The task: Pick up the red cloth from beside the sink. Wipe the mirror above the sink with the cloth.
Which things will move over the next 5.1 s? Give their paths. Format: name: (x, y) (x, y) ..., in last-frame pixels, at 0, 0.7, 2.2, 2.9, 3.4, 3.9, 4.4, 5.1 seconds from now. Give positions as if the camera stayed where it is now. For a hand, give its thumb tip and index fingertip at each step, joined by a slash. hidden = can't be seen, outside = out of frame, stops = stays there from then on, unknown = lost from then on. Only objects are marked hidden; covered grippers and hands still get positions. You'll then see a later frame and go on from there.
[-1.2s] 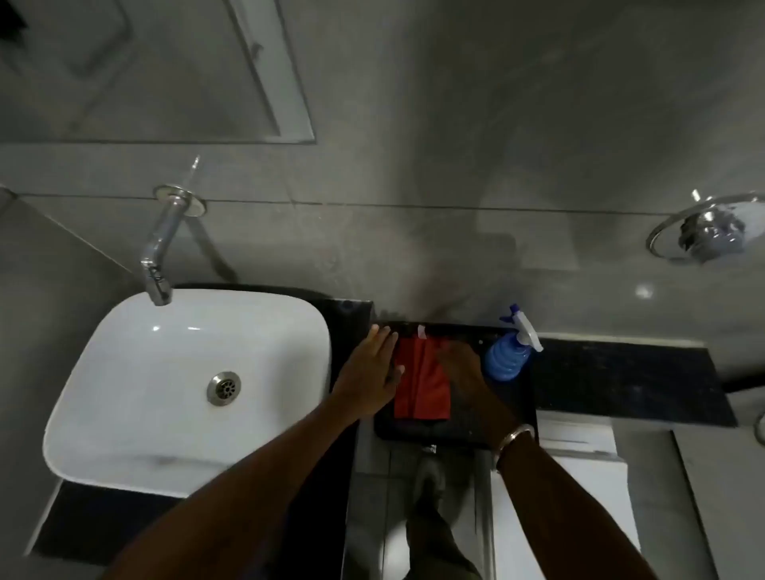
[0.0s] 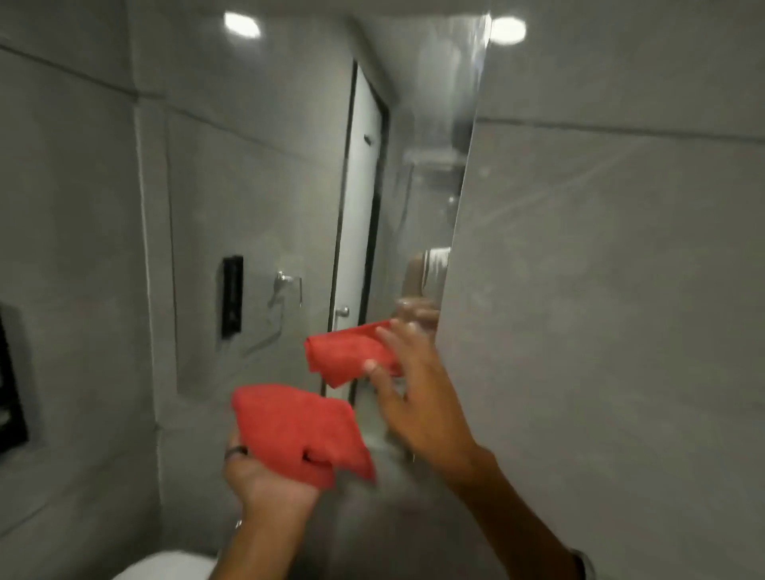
red cloth: hidden (321, 94) (404, 66) (392, 412) (405, 244) (385, 67) (190, 105) (207, 354)
right hand: (367, 361)/(377, 325) (499, 145)/(536, 88) (507, 161)/(536, 108) (483, 258)/(513, 211) (480, 167)/(501, 113) (460, 113)/(490, 53) (455, 116)/(492, 51) (449, 273)/(478, 216)

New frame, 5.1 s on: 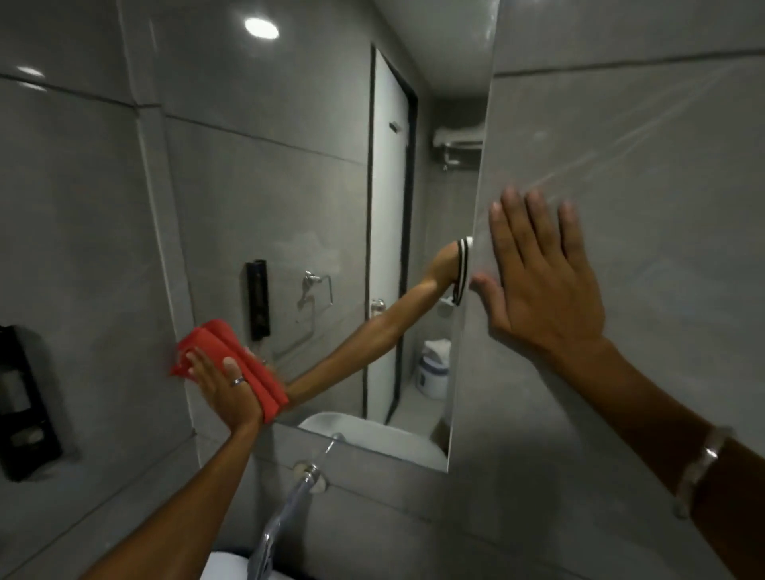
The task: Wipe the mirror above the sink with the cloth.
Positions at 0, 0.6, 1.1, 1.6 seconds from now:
red cloth: (227, 368) (438, 306) (456, 139) (460, 538)
left hand: (229, 361)/(198, 358) (486, 291)/(451, 244) (501, 127)/(477, 55) (458, 552)/(446, 489)
right hand: (473, 270)/(506, 198) (524, 259)/(536, 202) (559, 276)/(568, 225) (498, 538)/(470, 537)

